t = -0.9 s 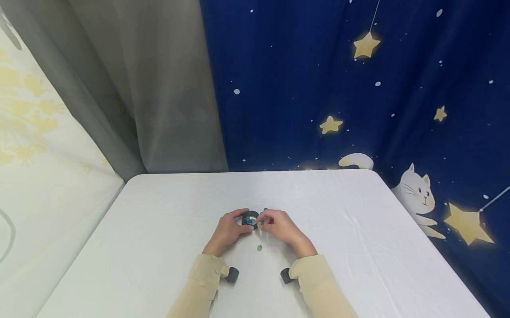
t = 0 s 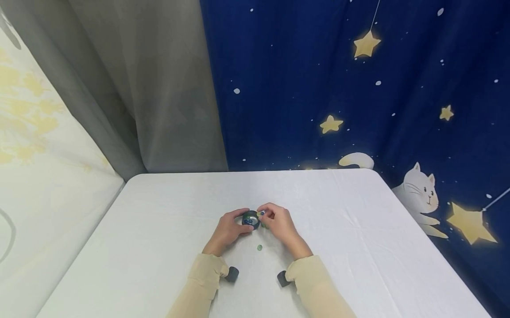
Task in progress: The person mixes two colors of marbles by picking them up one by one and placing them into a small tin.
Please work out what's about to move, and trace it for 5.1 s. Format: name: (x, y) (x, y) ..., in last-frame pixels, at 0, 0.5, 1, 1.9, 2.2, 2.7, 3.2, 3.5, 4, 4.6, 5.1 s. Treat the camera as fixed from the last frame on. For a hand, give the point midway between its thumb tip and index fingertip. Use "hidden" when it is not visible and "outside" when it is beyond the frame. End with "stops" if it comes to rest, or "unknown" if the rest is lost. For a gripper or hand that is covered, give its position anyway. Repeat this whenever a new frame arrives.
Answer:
right hand: (254, 215) (253, 215) (253, 214) (252, 216) (253, 216) (253, 227) (253, 240) (254, 245) (256, 247) stops

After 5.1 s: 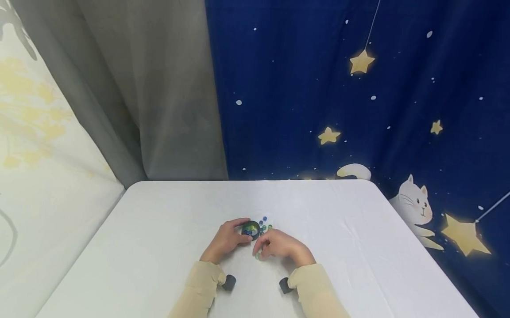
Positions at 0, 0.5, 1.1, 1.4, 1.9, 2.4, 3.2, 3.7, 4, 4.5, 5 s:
green glass marble: (258, 256) (257, 242) (261, 229) (260, 228) (260, 224) (260, 221) hidden hidden hidden hidden hidden
right hand: (254, 256) (253, 245) (256, 230) (255, 229) (255, 225) (255, 222) (260, 225) (262, 234) (264, 238) stops

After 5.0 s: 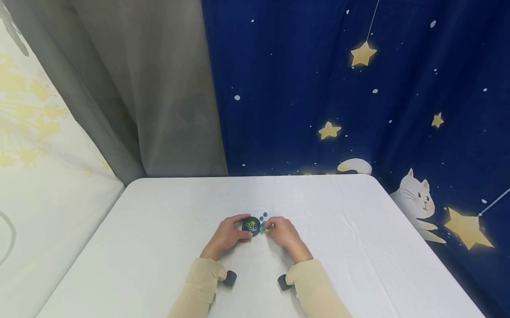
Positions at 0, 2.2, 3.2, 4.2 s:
green glass marble: (266, 230) (257, 218) hidden hidden
right hand: (261, 233) (254, 220) (258, 219) (263, 223)

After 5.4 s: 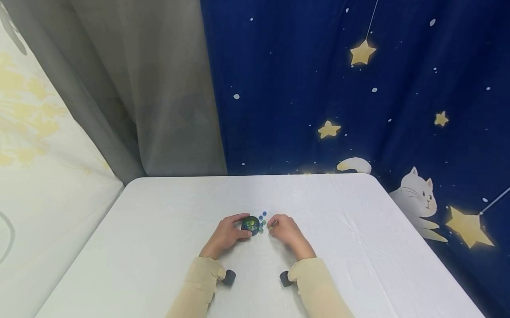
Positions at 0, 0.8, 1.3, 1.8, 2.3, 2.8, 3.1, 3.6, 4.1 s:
green glass marble: (269, 227) (266, 221) (261, 219) (257, 218) hidden hidden hidden hidden hidden
right hand: (264, 230) (262, 223) (257, 220) (252, 219) (250, 216) (255, 215) (258, 215) (263, 216) (262, 221)

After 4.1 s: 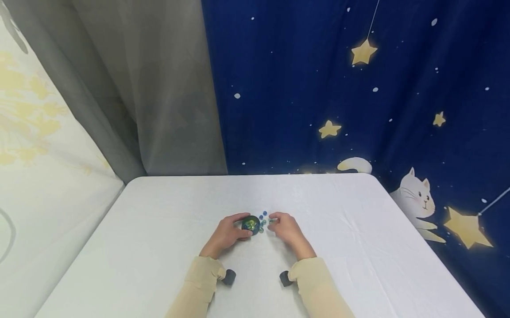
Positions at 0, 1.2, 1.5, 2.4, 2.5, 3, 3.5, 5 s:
green glass marble: (270, 222) (269, 222) (269, 222) (266, 217) (264, 217) (259, 215) (258, 214) hidden
right hand: (264, 222) (264, 225) (263, 226) (261, 220) (260, 220) (255, 218) (252, 217) (259, 223)

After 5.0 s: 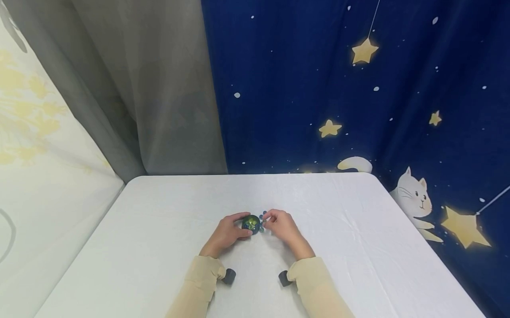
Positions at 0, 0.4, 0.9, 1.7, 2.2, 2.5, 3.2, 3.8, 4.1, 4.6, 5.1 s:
blue-green glass marble: (261, 230) (261, 230) (261, 229) (264, 228) (264, 222) (260, 219) (258, 214) hidden hidden hidden hidden

